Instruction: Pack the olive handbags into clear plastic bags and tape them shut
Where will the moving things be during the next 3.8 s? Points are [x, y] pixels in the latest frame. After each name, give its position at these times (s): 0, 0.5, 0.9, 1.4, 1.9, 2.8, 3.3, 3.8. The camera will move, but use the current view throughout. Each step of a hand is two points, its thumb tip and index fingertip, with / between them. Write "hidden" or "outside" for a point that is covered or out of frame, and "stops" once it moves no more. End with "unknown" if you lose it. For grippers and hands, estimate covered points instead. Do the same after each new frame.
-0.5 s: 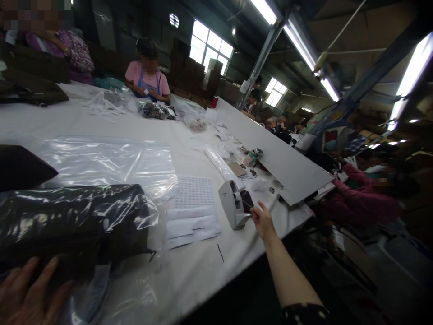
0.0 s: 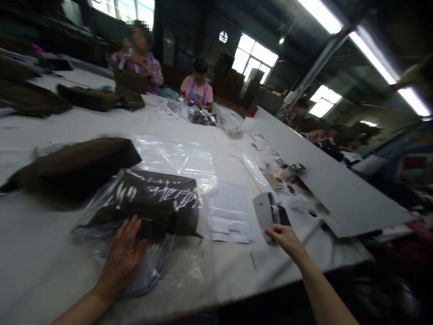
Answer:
olive handbag with wrapped handles: [145, 212] [137, 212] [145, 210] [154, 205] [143, 227] hidden hidden hidden
clear plastic bag: [149, 230] [143, 228] [151, 227] [147, 220] [127, 249] hidden hidden hidden
strip of clear tape: hidden hidden hidden hidden hidden [277, 208] [283, 219] [269, 226]
left hand: [142, 241]/[137, 223] [138, 244]/[125, 225] [144, 240]/[139, 219] outside/[114, 292] [59, 302]/[76, 279] unknown

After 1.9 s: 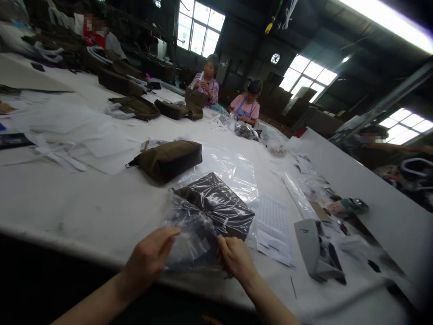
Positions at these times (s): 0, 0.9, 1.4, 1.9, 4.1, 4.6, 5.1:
strip of clear tape: hidden [336, 239] [340, 257] [325, 255] hidden hidden hidden
right hand: [218, 235]/[217, 258] [337, 243]/[341, 240] [352, 264]/[351, 264] [319, 254]/[324, 265] unknown

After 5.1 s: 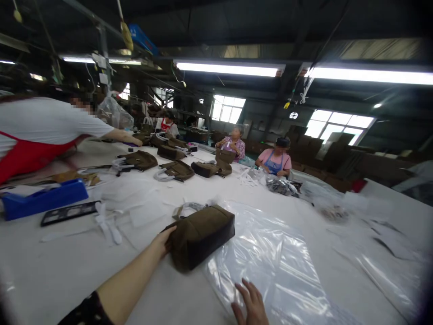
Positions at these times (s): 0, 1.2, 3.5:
olive handbag with wrapped handles: [201, 236] [244, 314] outside
left hand: [178, 225]/[177, 230] outside unknown
right hand: [234, 301]/[233, 286] [241, 209]/[234, 218] outside

